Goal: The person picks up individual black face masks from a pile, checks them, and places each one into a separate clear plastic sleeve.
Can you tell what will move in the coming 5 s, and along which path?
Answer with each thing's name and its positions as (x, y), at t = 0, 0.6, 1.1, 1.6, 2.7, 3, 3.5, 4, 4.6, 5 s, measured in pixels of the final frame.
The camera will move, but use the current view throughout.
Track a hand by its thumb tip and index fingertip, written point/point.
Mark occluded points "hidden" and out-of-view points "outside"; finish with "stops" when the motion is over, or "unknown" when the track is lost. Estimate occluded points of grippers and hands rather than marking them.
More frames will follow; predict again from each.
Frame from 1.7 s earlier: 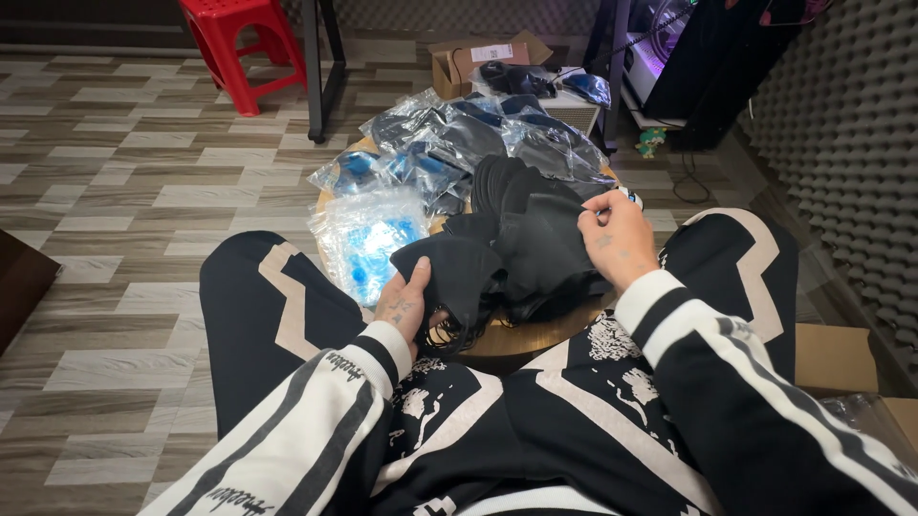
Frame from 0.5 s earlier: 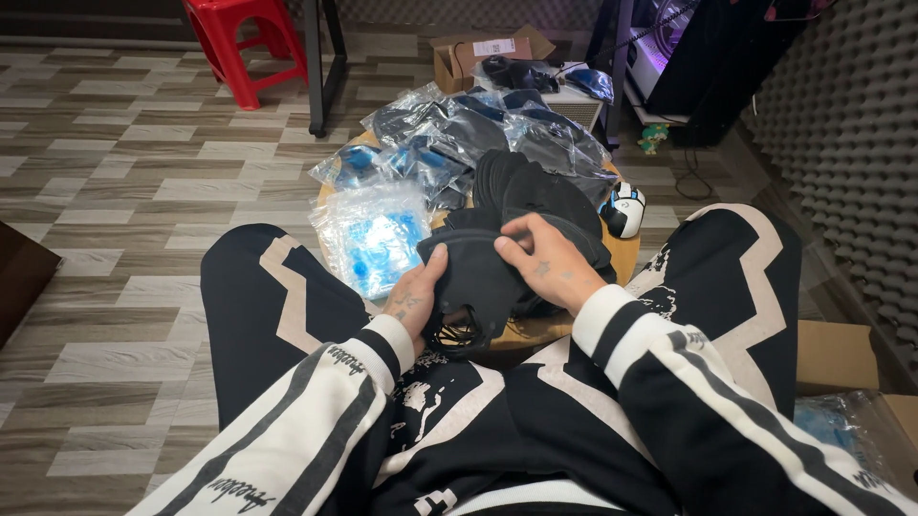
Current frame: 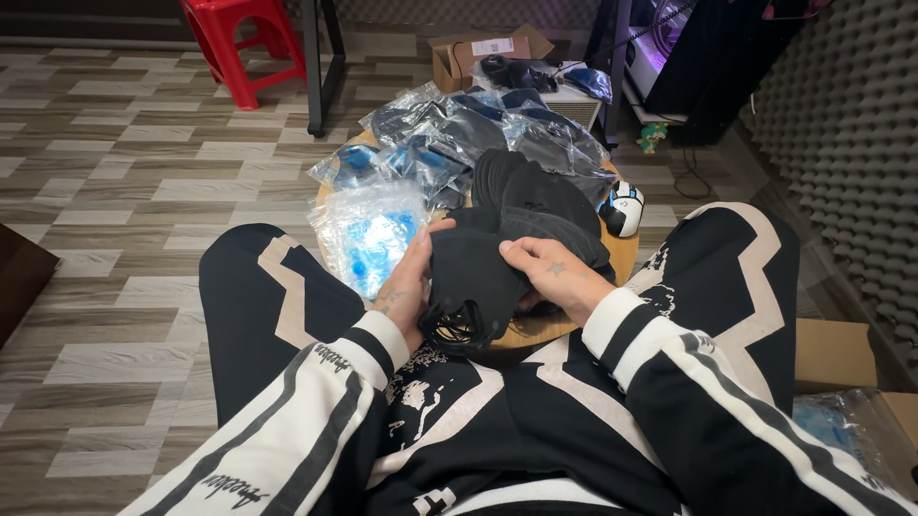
stack of black face masks: (473, 280) (472, 281) (456, 278) (456, 276) (444, 273) (452, 292) (463, 287) (471, 279) (471, 277) (457, 279)
black face mask: hidden hidden (542, 237) (542, 237) (541, 257) (471, 279) (473, 276) (472, 274) hidden hidden
left hand: (422, 224)/(451, 217) (421, 221)/(455, 223) (432, 248)/(425, 260) (434, 248)/(427, 259) (424, 240)/(416, 251) (444, 242)/(437, 255) (456, 238)/(448, 252) (452, 235)/(448, 250) (425, 223)/(451, 233) (435, 251)/(429, 262)
right hand: (502, 245)/(497, 262) (497, 240)/(494, 257) (526, 254)/(528, 257) (531, 276)/(534, 261) (564, 227)/(559, 223) (503, 249)/(501, 240) (501, 246)/(504, 242) (498, 246)/(502, 249) (497, 243)/(497, 259) (531, 251)/(541, 247)

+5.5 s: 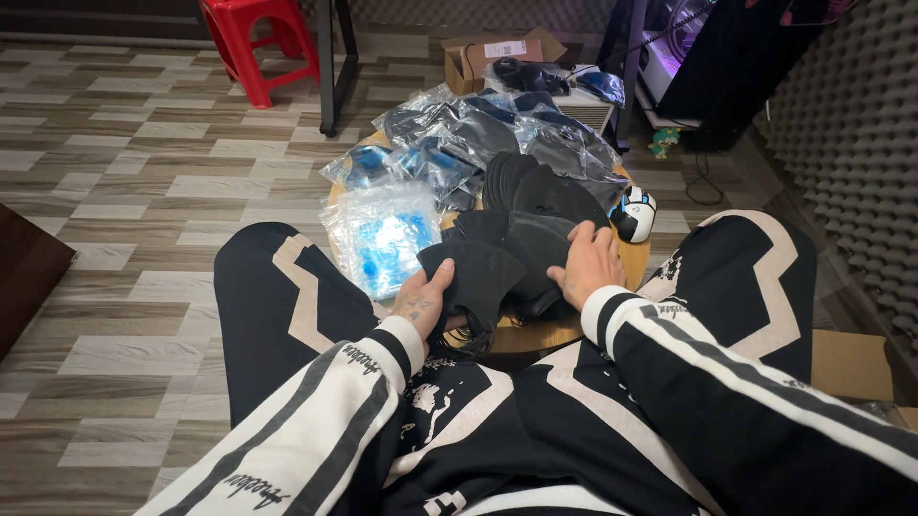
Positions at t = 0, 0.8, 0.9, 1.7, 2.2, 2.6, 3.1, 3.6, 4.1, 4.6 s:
stack of black face masks: (473, 282) (459, 277) (460, 276) (477, 287) (488, 281) (490, 283) (517, 270) (559, 256) stops
black face mask: (548, 245) (557, 258) (552, 261) (491, 277) (489, 275) hidden hidden hidden hidden hidden
left hand: (454, 254)/(445, 264) (442, 250)/(430, 259) (444, 250)/(434, 259) (448, 222)/(452, 249) (430, 222)/(460, 219) (436, 228)/(464, 229) (478, 261)/(468, 254) (413, 252)/(384, 237) (418, 262)/(391, 249) (395, 242)/(362, 241)
right hand: (554, 269)/(576, 241) (602, 223)/(598, 224) (581, 231)/(576, 231) (523, 251)/(528, 248) (519, 246)/(512, 267) (515, 250)/(513, 269) (502, 256)/(526, 253) (573, 239)/(575, 242) (570, 246)/(569, 251) (566, 249)/(565, 254)

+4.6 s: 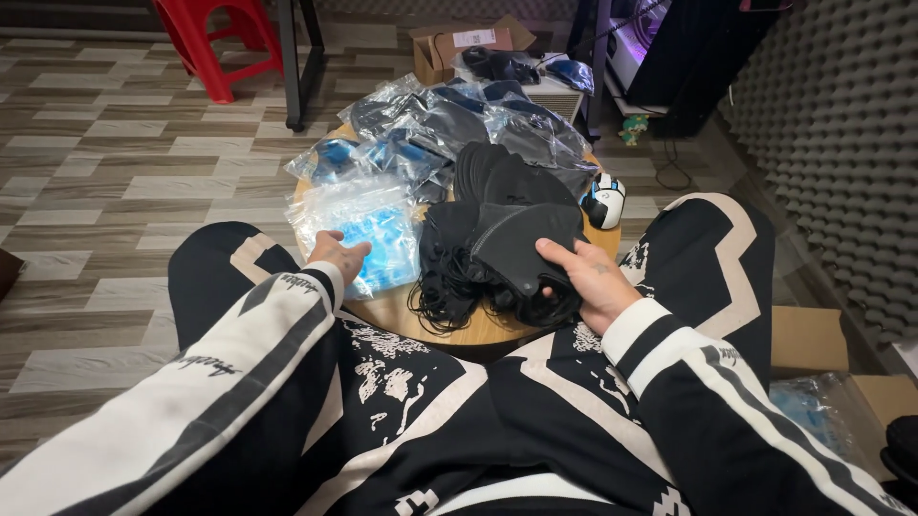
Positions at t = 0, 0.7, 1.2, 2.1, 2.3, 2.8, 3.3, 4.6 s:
stack of black face masks: (525, 249) (522, 253) (520, 253) (529, 223) (536, 193) (524, 216) (514, 218) (492, 225)
clear plastic sleeve: (359, 234) (369, 237) (373, 239) (418, 222) (440, 237) (454, 257) (465, 253) (488, 225)
left hand: (369, 241)/(336, 241) (351, 248)/(330, 264) (352, 247)/(340, 255) (412, 205)/(400, 203) (443, 225)/(430, 218) (471, 235)/(462, 227) (486, 238)/(477, 216) (459, 193)/(442, 176)
right hand: (537, 241)/(537, 246) (529, 251)/(533, 255) (529, 252)/(534, 254) (544, 207)/(548, 206) (543, 182)/(549, 174) (530, 206)/(529, 198) (511, 228)/(517, 218) (525, 242)/(529, 245)

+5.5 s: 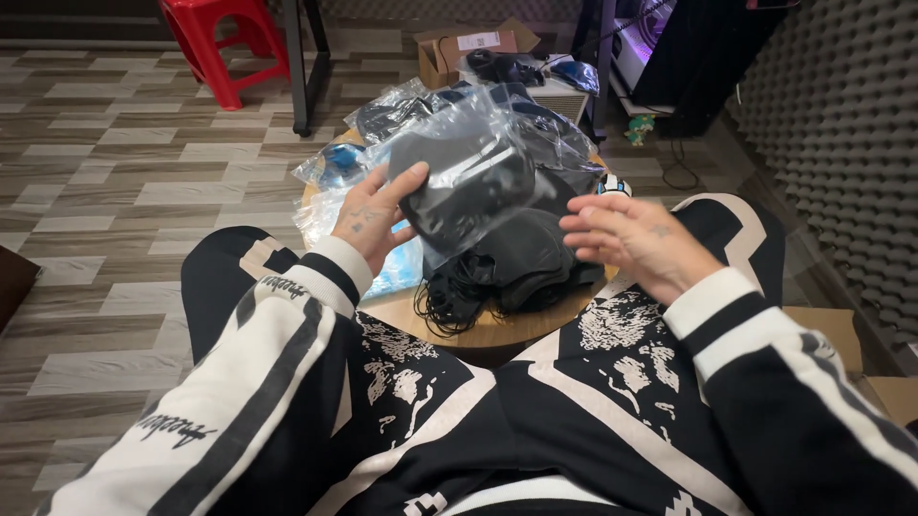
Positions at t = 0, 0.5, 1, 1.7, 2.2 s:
stack of black face masks: (462, 183) (496, 198) (502, 210) (475, 213) (503, 180)
clear plastic sleeve: (459, 172) (499, 184) (502, 200) (484, 203) (500, 161)
left hand: (430, 168)/(413, 164) (449, 181)/(442, 176) (465, 195)/(458, 187) (439, 180)/(433, 176) (465, 187)/(453, 186)
right hand: (582, 209)/(571, 203) (559, 229)/(563, 220) (555, 158)/(585, 146) (566, 195)/(565, 193) (523, 249)/(517, 248)

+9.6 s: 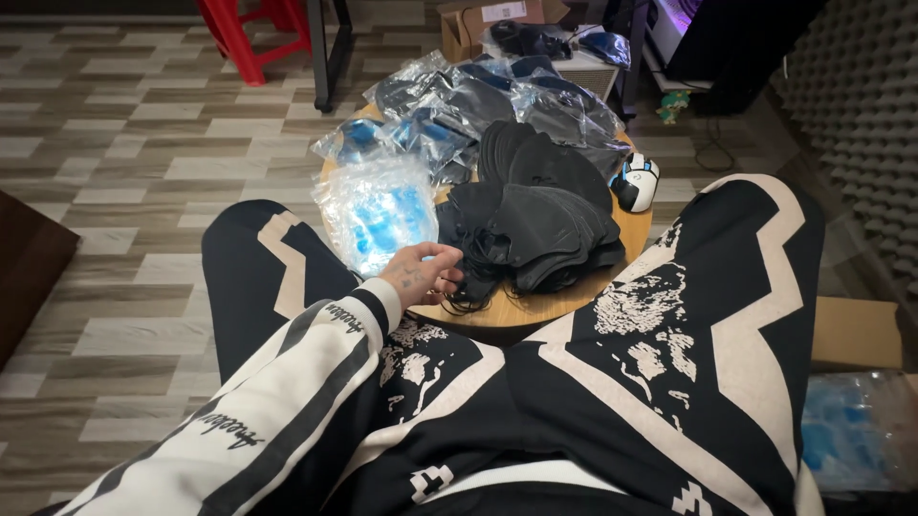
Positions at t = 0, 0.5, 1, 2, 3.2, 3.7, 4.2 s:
black face mask: (542, 225) (542, 225) (542, 225) (542, 209) (463, 264) (464, 266) (456, 260)
left hand: (456, 254)/(454, 256) (467, 253)/(465, 262) (472, 253)/(472, 261) (469, 232)/(461, 239) (454, 244)/(446, 258) (453, 243)/(442, 256) (442, 233)/(431, 245)

